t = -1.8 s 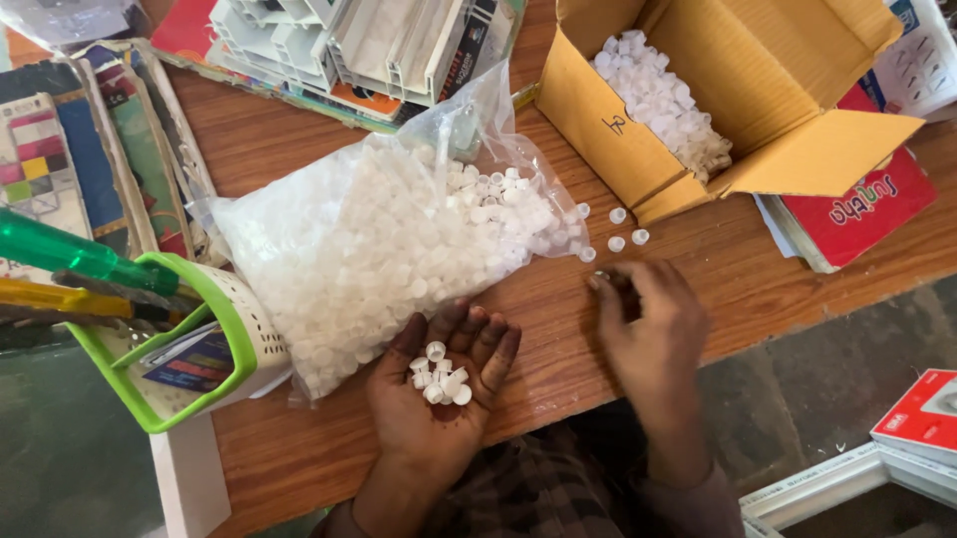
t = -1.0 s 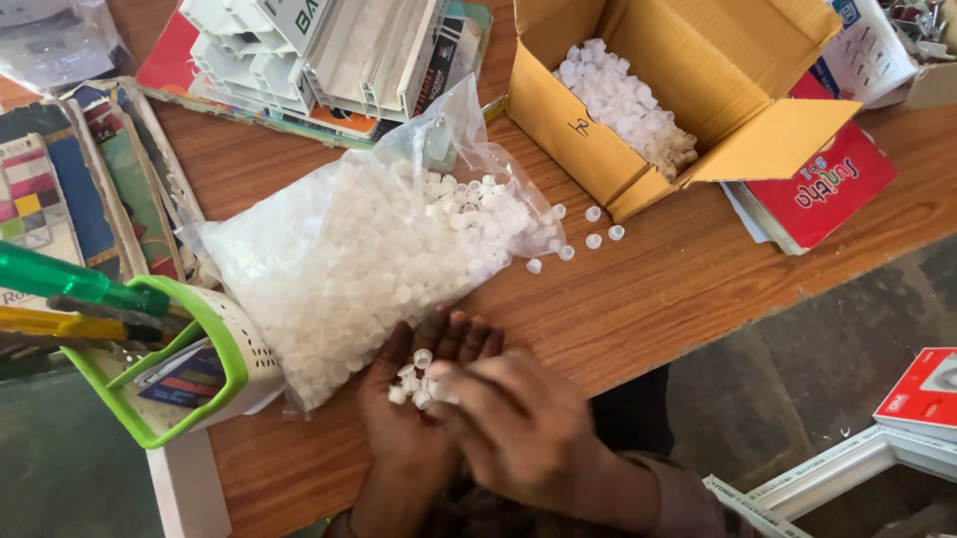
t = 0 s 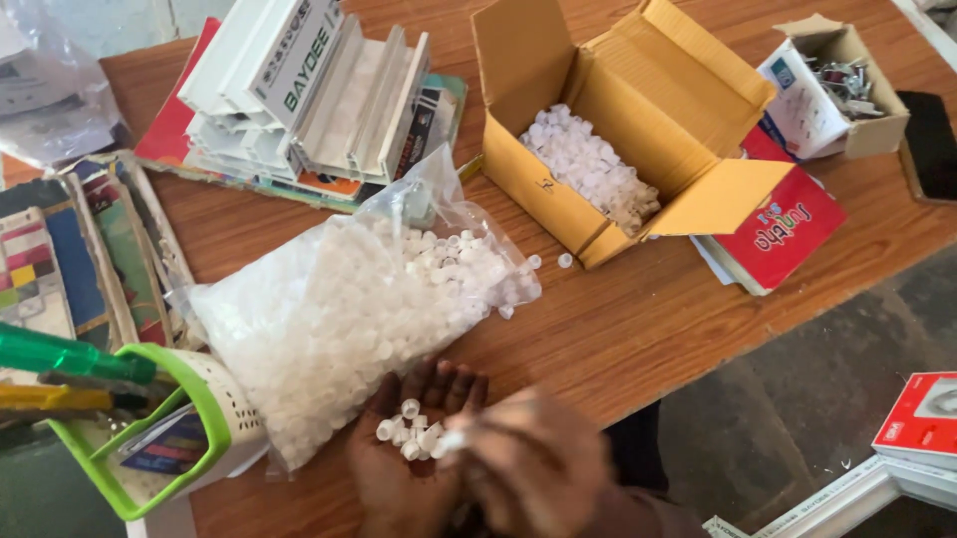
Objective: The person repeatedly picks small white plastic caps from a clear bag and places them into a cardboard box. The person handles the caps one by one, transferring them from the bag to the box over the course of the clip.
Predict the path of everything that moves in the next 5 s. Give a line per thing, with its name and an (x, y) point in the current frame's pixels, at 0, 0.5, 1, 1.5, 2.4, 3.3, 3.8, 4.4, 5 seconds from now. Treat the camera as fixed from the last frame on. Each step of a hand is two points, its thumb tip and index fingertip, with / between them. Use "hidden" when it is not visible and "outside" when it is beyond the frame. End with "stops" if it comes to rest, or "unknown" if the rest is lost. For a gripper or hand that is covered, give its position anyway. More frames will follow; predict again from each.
small white plastic cap: hidden hidden (625, 285) (435, 417) hidden hidden hidden hidden hidden
small cluster of white plastic caps: hidden hidden hidden hidden hidden (533, 298) (544, 332) (534, 343) (534, 343)
small white plastic cap: hidden hidden hidden hidden hidden hidden hidden (580, 322) (599, 316)
left hand: (385, 379)/(426, 364) (386, 381)/(418, 372) (383, 380)/(417, 369) (381, 379)/(417, 365) (381, 384)/(415, 371) stops
right hand: (462, 440)/(471, 408) (664, 282)/(684, 266) (627, 285)/(643, 277) (441, 447)/(446, 408) (521, 305)/(503, 257) (530, 304)/(537, 260) (532, 326)/(538, 298) (581, 353)/(577, 303) (598, 321)/(599, 304)

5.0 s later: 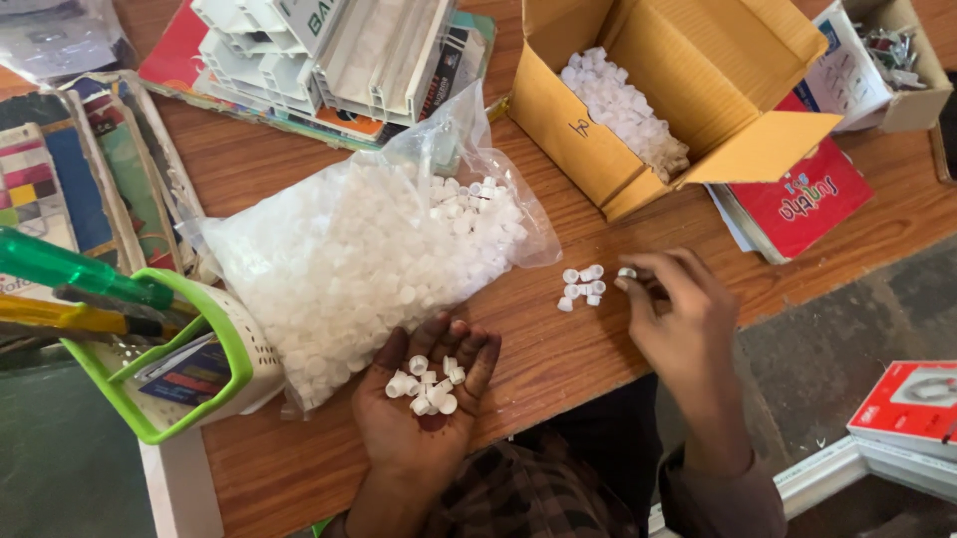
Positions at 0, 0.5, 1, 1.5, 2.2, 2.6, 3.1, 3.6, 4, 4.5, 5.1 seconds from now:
handful of white plastic caps: (426, 387) (415, 384) (426, 386) (426, 386) (409, 387) (428, 385) (427, 384) (426, 387) (424, 386) (409, 385) (368, 412)
small white plastic cap: (627, 273) (451, 363) hidden hidden hidden hidden hidden hidden hidden hidden hidden
small white plastic cap: hidden hidden (597, 263) (597, 263) (597, 263) (597, 263) (567, 306) hidden hidden hidden hidden
small white plastic cap: (565, 303) (565, 303) (565, 303) (565, 303) (565, 303) (565, 303) (565, 303) (565, 303) (556, 319) (421, 371) hidden
left hand: (396, 332)/(436, 324) (393, 336)/(433, 317) (398, 332)/(435, 322) (396, 332)/(436, 320) (395, 334)/(437, 317) (402, 331)/(440, 324) (400, 329)/(441, 321) (399, 333)/(437, 324) (395, 333)/(436, 323) (391, 334)/(433, 320) (361, 340)/(361, 399)
right hand: (625, 278)/(628, 261) (459, 393)/(464, 371) (600, 297)/(601, 274) (578, 297)/(585, 282) (438, 403)/(442, 369) (609, 266)/(620, 239) (562, 316)/(576, 299) (553, 351)/(580, 308) (561, 315)/(567, 305) (430, 396)/(422, 383) (479, 320)/(475, 305)

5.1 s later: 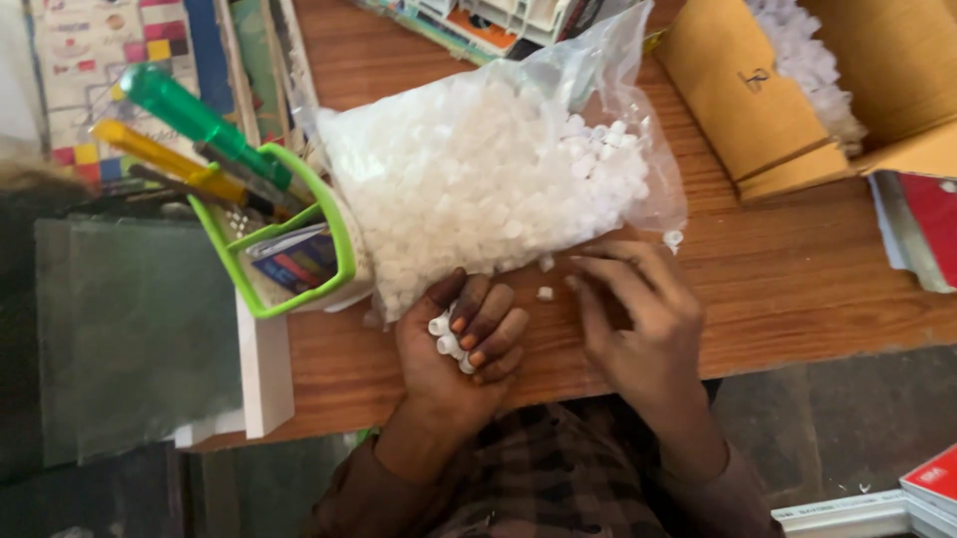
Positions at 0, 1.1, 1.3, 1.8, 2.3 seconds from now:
handful of white plastic caps: (452, 339) (438, 346) (431, 347) (501, 325) (490, 328)
small white plastic cap: (546, 293) hidden hidden (687, 324) hidden
left hand: (457, 266)/(447, 325) (432, 278)/(433, 330) (427, 275)/(425, 331) (478, 265)/(521, 274) (474, 269)/(521, 264)
right hand: (585, 274)/(587, 257) (519, 331)/(503, 293) (513, 339)/(497, 310) (656, 314)/(677, 301) (711, 272)/(732, 263)

